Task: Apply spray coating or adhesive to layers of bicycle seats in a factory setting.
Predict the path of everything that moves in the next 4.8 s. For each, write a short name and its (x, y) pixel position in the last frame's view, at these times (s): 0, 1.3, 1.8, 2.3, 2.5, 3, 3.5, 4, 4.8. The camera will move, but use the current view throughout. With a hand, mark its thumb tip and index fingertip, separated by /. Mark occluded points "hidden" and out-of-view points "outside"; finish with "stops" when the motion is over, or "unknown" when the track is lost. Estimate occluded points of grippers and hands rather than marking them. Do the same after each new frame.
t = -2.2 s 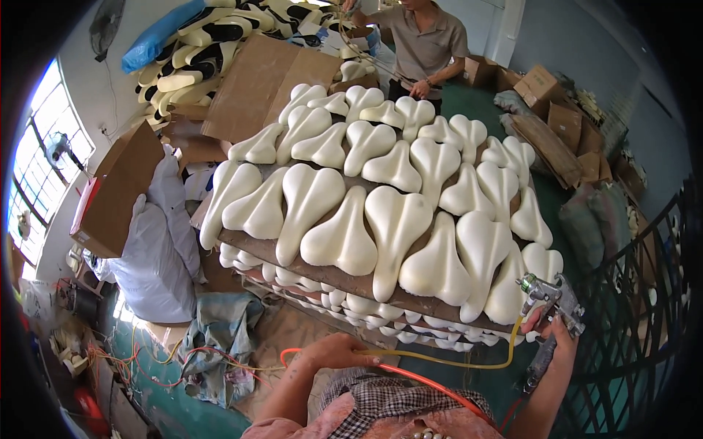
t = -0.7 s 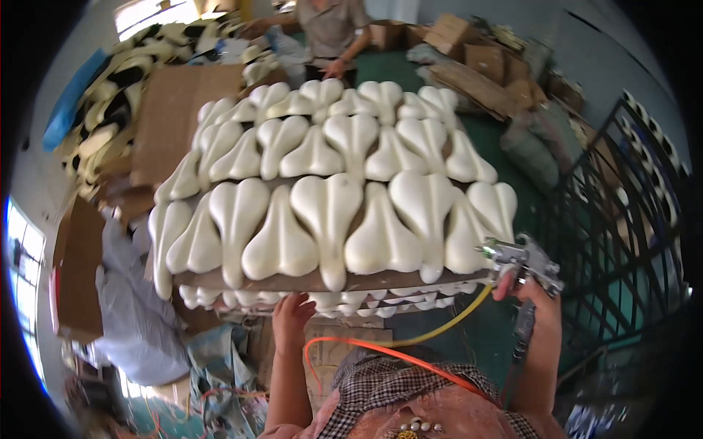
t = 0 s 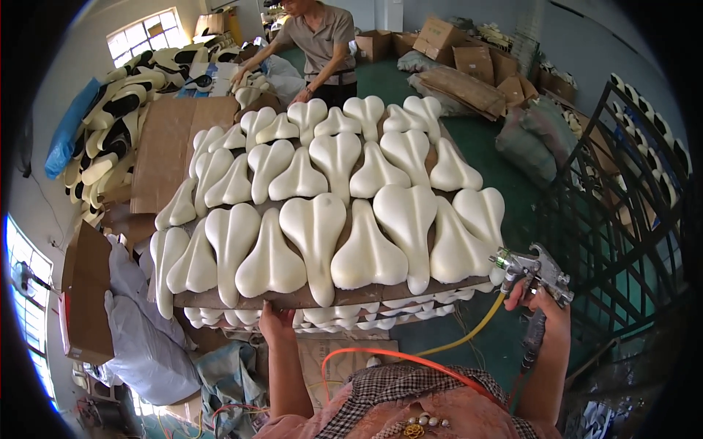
metal spray gun: (538, 272) (569, 318) (557, 350) (575, 373) (593, 340) (675, 203) (578, 181) (583, 185) (616, 309)
wooden board of white foam bicycle seats: (322, 200) (324, 179) (412, 149) (535, 165) (573, 185) (600, 162) stops
yellow hose: (453, 345) (509, 351) (507, 367) (531, 380) (555, 362) (593, 281) (536, 301) (539, 326) (554, 403)
orange air hose: (428, 363) (483, 381) (480, 382) (517, 398) (553, 390) (581, 331) (542, 356) (535, 375) outside
left hand: (264, 300)/(270, 297) (249, 276)/(254, 267) (403, 228)/(402, 218) (550, 220)/(547, 219) (582, 252)/(580, 255) (437, 358)/(436, 376) (411, 363)/(397, 373) (413, 375)/(409, 368) (443, 436)/(441, 431)
right hand: (542, 289)/(527, 271) (566, 328)/(561, 319) (561, 354)/(558, 348) (575, 377)/(572, 371) (597, 347)/(591, 337) unknown

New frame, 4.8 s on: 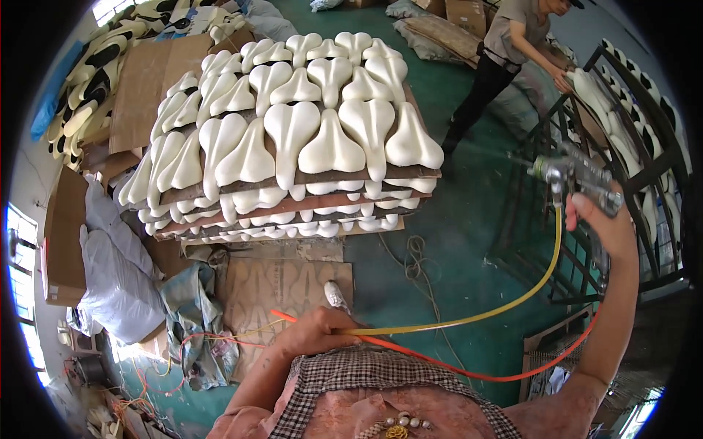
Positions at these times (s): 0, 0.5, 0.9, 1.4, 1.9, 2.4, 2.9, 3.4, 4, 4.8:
metal spray gun: (578, 179) (595, 215) (548, 90) (499, 68) (481, 174) (426, 145) outside (373, 77) (486, 264) (263, 22)
yellow hose: (500, 311) (499, 352) (450, 270) (393, 260) (336, 338) (282, 359) (248, 234) (274, 311) (331, 418) (190, 297)
orange air hose: (494, 379) (487, 400) (434, 367) (365, 359) (309, 400) (265, 381) (217, 296) (253, 374) outside (180, 369)
left hand: (357, 342)/(355, 335) (355, 351)/(354, 342) (320, 331)/(318, 324) (278, 314)/(278, 307) (258, 321)/(256, 314) (240, 311)/(242, 304) (223, 291)/(222, 286) (230, 317)/(233, 310) (254, 382)/(255, 374) (181, 333)/(187, 327)
right hand: (579, 184)/(575, 190) (590, 242)/(587, 228) (545, 109)/(541, 116) (497, 87)/(503, 104) (468, 200)/(480, 170) (408, 168)/(433, 157) (326, 6)/(342, 21) (359, 102)/(382, 106) (476, 315)/(481, 279) (256, 39)/(276, 57)

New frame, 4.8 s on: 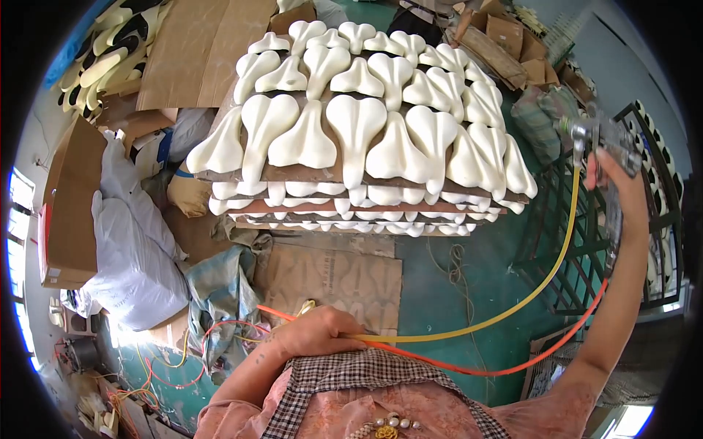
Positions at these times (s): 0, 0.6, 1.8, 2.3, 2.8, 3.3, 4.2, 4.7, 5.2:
metal spray gun: (604, 137) (576, 237) (562, 101) (572, 124) (573, 258) (562, 313) (502, 69) (525, 198) (488, 248)
yellow hose: (523, 303) (448, 351) (478, 232) (506, 283) (427, 379) (367, 402) (390, 219) (370, 310) (309, 374)
orange air hose: (505, 372) (429, 407) (465, 319) (481, 328) (407, 421) outside (378, 313) (339, 385) (277, 423)
left hand: (360, 348)/(363, 339) (317, 328)/(318, 323) (331, 298)/(332, 293) (348, 302)/(349, 297) (305, 335)/(308, 329) (261, 342)/(268, 336) (275, 279)/(282, 274) (261, 305)/(268, 301) (232, 325)/(240, 321)
right hand: (602, 147)/(596, 158) (573, 258)/(569, 246) (564, 108)/(559, 118) (570, 145)/(565, 144) (566, 281)/(565, 244) (541, 345)/(553, 307) (501, 82)/(503, 97) (507, 234)/(519, 197) (471, 288)/(472, 281)

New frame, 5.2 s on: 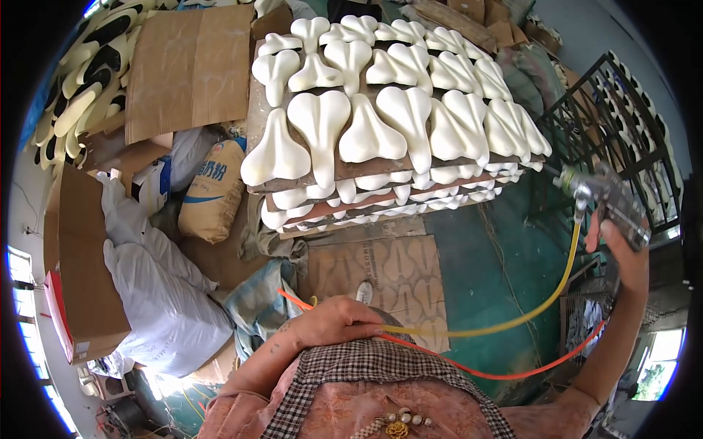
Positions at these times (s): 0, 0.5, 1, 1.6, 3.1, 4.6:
metal spray gun: (605, 198) (548, 48) (534, 55) (576, 176) (490, 20) (529, 136)
yellow hose: (518, 322) (508, 235) (495, 226) (488, 346) (462, 214) (468, 345)
orange air hose: (507, 376) (506, 310) (511, 298) (481, 398) (482, 296) (484, 402)
left hand: (377, 332)/(381, 326) (365, 309)/(367, 302) (360, 301)/(362, 293) (345, 342)/(351, 337) (336, 306)/(339, 298) (357, 390)/(358, 382)
right hand: (606, 218)/(598, 216) (549, 66)/(547, 78) (532, 71)/(536, 84) (570, 208)/(559, 161) (490, 39)/(491, 42) (521, 178)/(519, 172)

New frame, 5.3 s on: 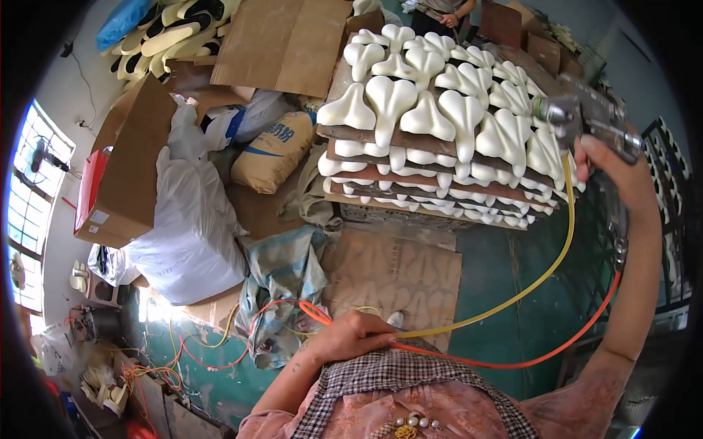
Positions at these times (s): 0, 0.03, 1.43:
metal spray gun: (589, 119) (588, 128) (622, 174)
yellow hose: (529, 289) (529, 289) (576, 273)
orange air hose: (525, 364) (527, 363) (576, 327)
left hand: (391, 340)/(393, 333) (394, 340)/(396, 333) (471, 301)/(467, 300)
right hand: (582, 137)/(582, 136) (582, 146)/(581, 142) (620, 197)/(612, 185)

